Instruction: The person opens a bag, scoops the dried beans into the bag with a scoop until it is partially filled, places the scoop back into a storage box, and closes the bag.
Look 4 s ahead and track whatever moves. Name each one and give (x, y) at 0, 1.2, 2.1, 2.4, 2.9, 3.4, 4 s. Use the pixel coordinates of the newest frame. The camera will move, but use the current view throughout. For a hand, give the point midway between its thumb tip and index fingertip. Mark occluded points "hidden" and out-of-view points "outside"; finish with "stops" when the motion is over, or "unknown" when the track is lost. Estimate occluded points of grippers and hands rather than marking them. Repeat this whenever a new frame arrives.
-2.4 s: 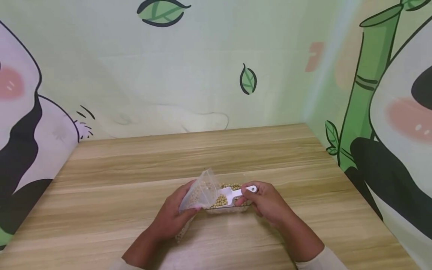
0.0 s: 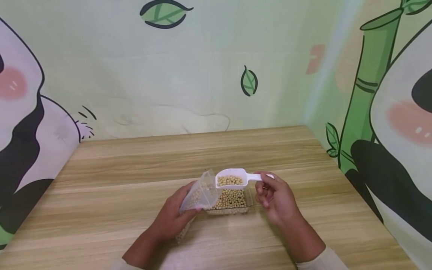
white plastic scoop: (238, 178) (222, 187) (236, 179) (244, 179) (244, 188) stops
right hand: (253, 171) (235, 182) (250, 172) (252, 172) (243, 180) (241, 182) (246, 176)

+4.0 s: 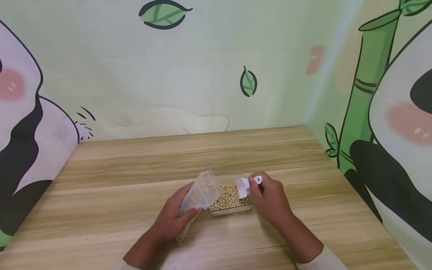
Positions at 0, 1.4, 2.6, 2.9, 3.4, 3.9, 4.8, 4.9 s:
white plastic scoop: (244, 187) (237, 189) (233, 189) (234, 188) (237, 183) (240, 175) (221, 186) (221, 186)
right hand: (245, 177) (242, 178) (244, 177) (246, 176) (251, 171) (254, 166) (234, 177) (234, 177)

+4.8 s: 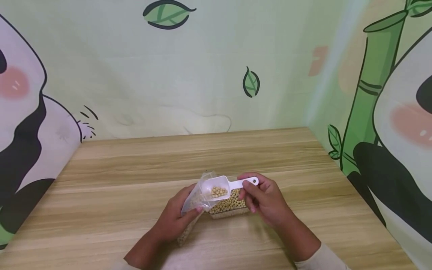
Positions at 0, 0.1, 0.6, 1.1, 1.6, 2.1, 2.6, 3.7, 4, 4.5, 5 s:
white plastic scoop: (223, 187) (223, 187) (224, 186) (240, 173) (247, 181) (245, 188) (245, 191) (234, 198) (233, 198) (232, 195) (235, 191)
right hand: (236, 178) (236, 178) (239, 179) (258, 164) (253, 169) (243, 180) (247, 177) (239, 191) (239, 190) (245, 183) (252, 180)

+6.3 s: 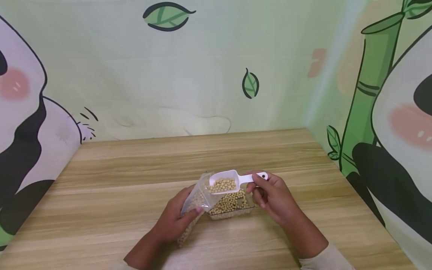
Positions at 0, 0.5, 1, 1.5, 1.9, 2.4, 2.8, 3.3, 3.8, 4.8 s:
white plastic scoop: (230, 181) (224, 185) (229, 182) (247, 179) (246, 191) (243, 193) (233, 197) (230, 198) (230, 198) (232, 192)
right hand: (244, 172) (237, 178) (244, 174) (254, 170) (244, 177) (246, 178) (241, 183) (237, 187) (236, 188) (245, 182)

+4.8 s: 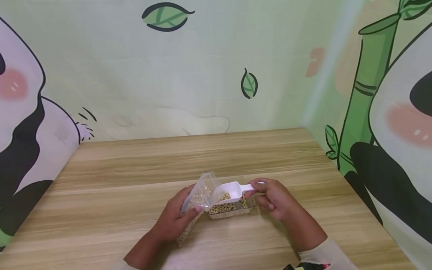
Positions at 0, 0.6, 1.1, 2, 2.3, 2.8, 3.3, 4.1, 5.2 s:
clear plastic zip bag: (198, 200) (200, 199) (199, 200) (196, 201) (198, 202) (199, 199) (190, 200) (186, 197) (197, 195)
white plastic scoop: (232, 192) (240, 181) (235, 178) (222, 186) (224, 184) (245, 175) (239, 191) (238, 192) (244, 190)
left hand: (199, 190) (199, 190) (199, 190) (199, 190) (199, 190) (197, 190) (188, 184) (182, 180) (194, 183)
right hand: (244, 181) (254, 173) (249, 170) (236, 181) (240, 179) (255, 168) (247, 177) (250, 173) (218, 180)

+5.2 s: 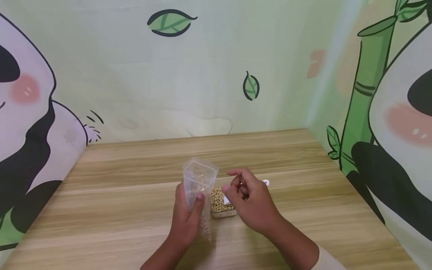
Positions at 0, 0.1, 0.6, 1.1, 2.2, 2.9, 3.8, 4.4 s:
clear plastic zip bag: (200, 194) (200, 195) (200, 203) (200, 215) (199, 215) (201, 213) (202, 215) (204, 217)
left hand: (198, 182) (197, 182) (195, 189) (190, 194) (186, 180) (178, 182) (185, 187) (189, 192)
right hand: (221, 178) (216, 180) (205, 192) (207, 200) (210, 201) (222, 193) (217, 196) (221, 198)

